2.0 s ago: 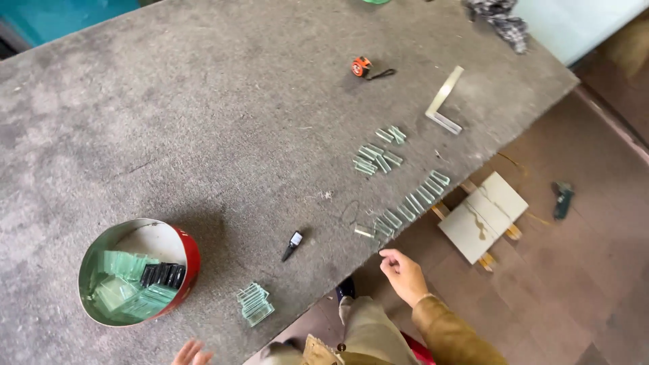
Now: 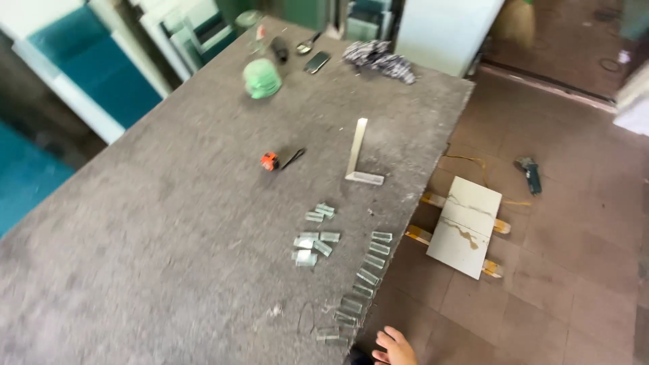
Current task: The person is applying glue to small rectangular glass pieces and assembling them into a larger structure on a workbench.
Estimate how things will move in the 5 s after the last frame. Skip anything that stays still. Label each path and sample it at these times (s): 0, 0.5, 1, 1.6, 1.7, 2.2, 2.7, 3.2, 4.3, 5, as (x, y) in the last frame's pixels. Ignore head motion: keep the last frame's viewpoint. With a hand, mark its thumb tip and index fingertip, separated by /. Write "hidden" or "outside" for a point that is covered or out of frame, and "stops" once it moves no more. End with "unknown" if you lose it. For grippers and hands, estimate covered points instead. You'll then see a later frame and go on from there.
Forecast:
black glue bottle with white label: hidden hidden (369, 182) (398, 117) (404, 118) (410, 110) hidden hidden hidden (401, 88)
black bottle cap: hidden hidden (355, 196) (387, 126) (394, 119) (395, 112) hidden hidden hidden (387, 91)
plaid cloth: (377, 60) (377, 60) (370, 59) (418, 73) (410, 100) (402, 96) (414, 105) (410, 109) (398, 107) (397, 104)
right hand: (380, 331)/(387, 328) (454, 179)/(462, 174) (393, 80)/(397, 74) (425, 53)/(419, 79) (417, 75)/(408, 72) (428, 63)/(431, 65) (432, 48)/(425, 56) (428, 43)/(416, 45) (436, 25)/(432, 18) (431, 41)/(432, 27)

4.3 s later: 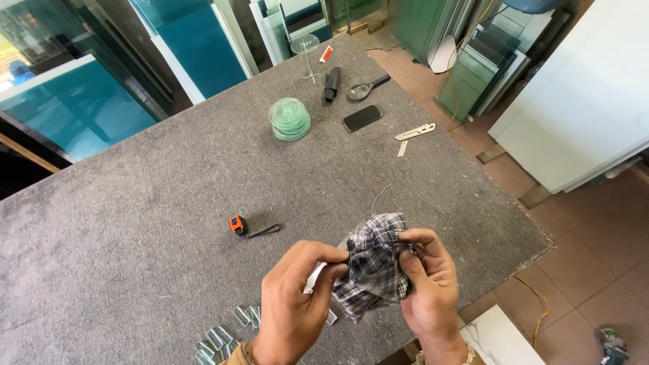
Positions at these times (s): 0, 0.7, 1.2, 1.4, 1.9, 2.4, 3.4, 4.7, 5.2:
black glue bottle with white label: hidden (358, 268) (351, 269) (335, 273) (283, 329) outside outside outside outside
black bottle cap: hidden (334, 265) (315, 269) (298, 276) (238, 340) outside outside outside outside
plaid cloth: (373, 266) (384, 253) (406, 255) (368, 244) stops
left hand: (343, 262)/(346, 259) (324, 261)/(327, 261) (303, 268)/(306, 268) (284, 276)/(289, 274) (221, 337)/(228, 343) outside outside outside outside
right hand: (406, 254)/(404, 241) (371, 286)/(380, 271) (447, 217)/(455, 213) (419, 219)/(418, 200) (304, 326)/(292, 311) outside outside outside outside

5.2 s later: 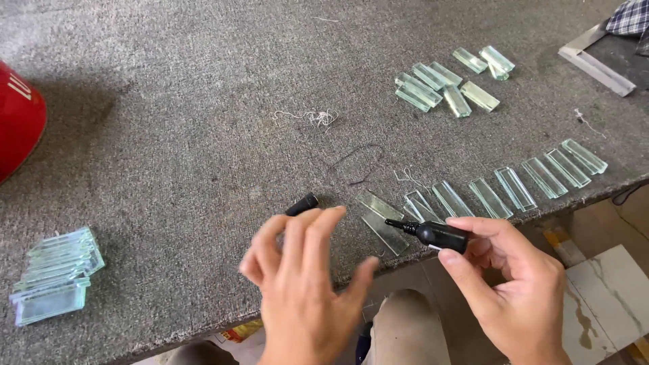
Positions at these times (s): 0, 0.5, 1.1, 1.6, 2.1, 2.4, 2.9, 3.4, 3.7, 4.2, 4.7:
black glue bottle with white label: (442, 236) (418, 237) (419, 270) (416, 265) (421, 265) (418, 264) (426, 268) (425, 266) (426, 269) (429, 260) (423, 242)
small rectangular glass piece: (385, 234) (378, 233) (367, 256) stops
left hand: (377, 259)/(337, 214) (393, 260)/(344, 187) (370, 287)/(342, 194) (365, 291)/(344, 192) (366, 292)/(344, 191) (366, 292)/(343, 191) (367, 289)/(344, 191) stops
right hand: (448, 251)/(453, 225) (425, 253)/(432, 226) (429, 279)/(427, 260) (426, 276)/(427, 257) (438, 274)/(434, 249) (438, 273)/(432, 251) (448, 277)/(438, 250) (445, 279)/(432, 253) (444, 284)/(431, 256) (447, 274)/(434, 249) (441, 255)/(433, 232)

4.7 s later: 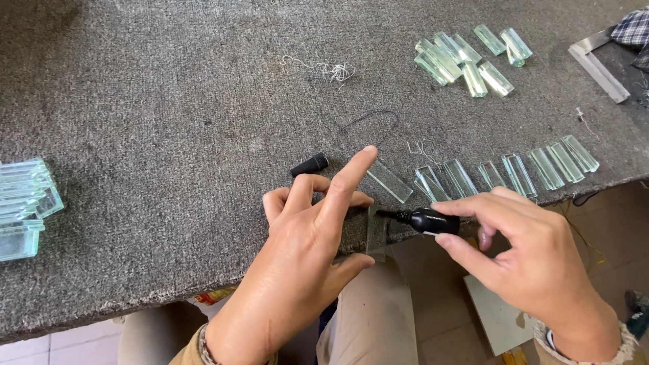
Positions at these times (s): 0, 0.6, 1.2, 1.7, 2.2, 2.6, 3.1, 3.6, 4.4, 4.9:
black glue bottle with white label: (434, 221) (434, 224) (440, 225) (439, 242) (526, 189) (449, 116) (419, 114) (419, 114) (430, 122) (428, 121)
small rectangular glass piece: (376, 232) (377, 234) (373, 234) (373, 235) (357, 248) (265, 242) (266, 238) (273, 235) stops
left hand: (369, 265)/(369, 153) (371, 265)/(369, 155) (370, 265)/(368, 154) (373, 266)/(366, 154) (358, 274)/(323, 158) (280, 264)/(193, 148) (285, 258)/(203, 155) (301, 262)/(199, 159) (303, 266)/(200, 159) (294, 275)/(184, 161)
right hand: (443, 237)/(439, 212) (445, 238)/(439, 215) (451, 239)/(443, 212) (452, 254)/(442, 229) (528, 202)/(488, 175) (440, 136)/(438, 117) (413, 155)/(437, 92) (443, 93)/(454, 97) (423, 134)/(475, 65) (561, 188)/(571, 91)

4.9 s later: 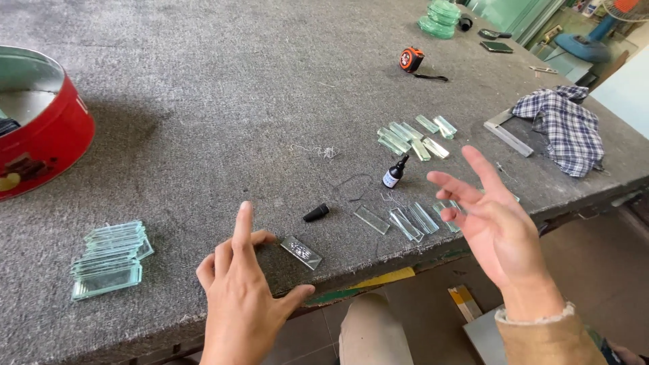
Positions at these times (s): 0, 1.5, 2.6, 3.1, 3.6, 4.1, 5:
small rectangular glass piece: (372, 219) (315, 250) (306, 254) stops
left hand: (313, 291)/(243, 207) (291, 280)/(280, 236) (290, 270)/(285, 234) (297, 266)/(293, 240) (295, 260)/(295, 253) stops
right hand: (471, 203)/(466, 150) (322, 260)/(318, 244) (316, 263)/(309, 232) (326, 260)/(326, 243) (324, 261)/(326, 261) stops

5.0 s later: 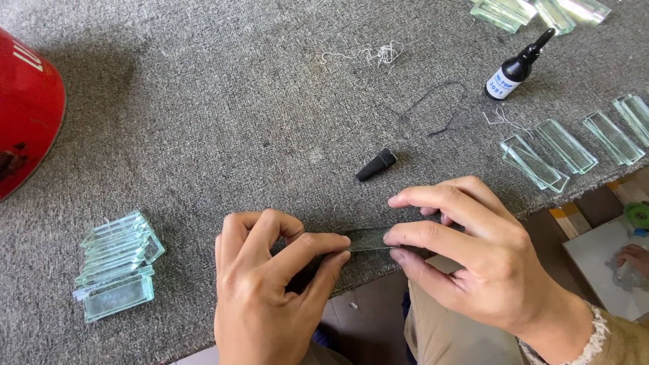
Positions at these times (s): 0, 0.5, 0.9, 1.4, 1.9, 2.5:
left hand: (347, 244)/(344, 239) (345, 246)/(344, 240) (346, 248)/(346, 239) (344, 245)/(345, 239) (338, 261)/(320, 217) (336, 256)/(316, 211)
right hand: (396, 242)/(390, 243) (397, 241)/(390, 244) (398, 243)/(391, 245) (398, 242)/(392, 248) (399, 247)/(410, 209) (397, 248)/(406, 202)

